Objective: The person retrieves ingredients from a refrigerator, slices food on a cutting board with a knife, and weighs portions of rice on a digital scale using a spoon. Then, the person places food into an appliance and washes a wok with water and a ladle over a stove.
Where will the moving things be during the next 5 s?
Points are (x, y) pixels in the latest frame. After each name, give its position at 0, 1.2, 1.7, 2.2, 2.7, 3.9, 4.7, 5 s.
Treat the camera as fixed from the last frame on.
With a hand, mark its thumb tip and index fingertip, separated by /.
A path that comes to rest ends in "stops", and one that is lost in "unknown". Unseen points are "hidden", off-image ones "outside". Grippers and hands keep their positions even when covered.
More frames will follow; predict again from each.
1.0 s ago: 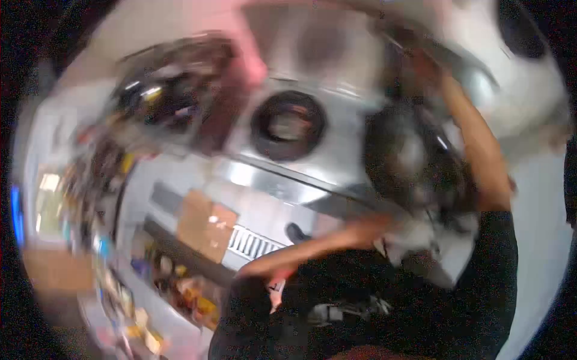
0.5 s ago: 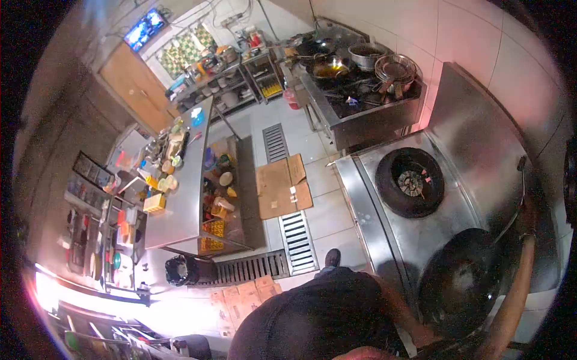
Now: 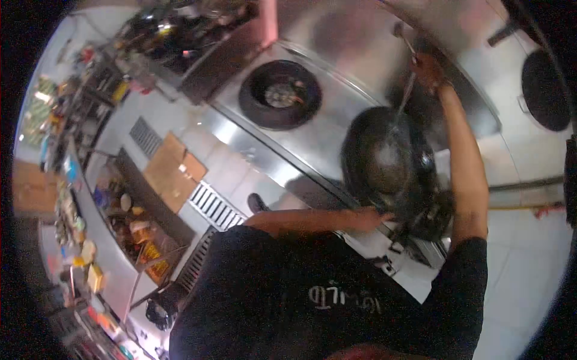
left hand: (375, 227)/(390, 220) (232, 271)/(237, 262) (223, 256)/(228, 251) (54, 207)/(99, 183) (52, 283)/(60, 248) (116, 258)/(111, 239) (294, 228)/(294, 226) (300, 211)/(300, 209)
right hand: (410, 60)/(413, 56) (423, 57)/(425, 53) (433, 56)/(435, 57) (399, 63)/(401, 59) (332, 51)/(333, 47) (418, 46)/(417, 49) (434, 62)/(433, 57) (428, 67)/(433, 67)

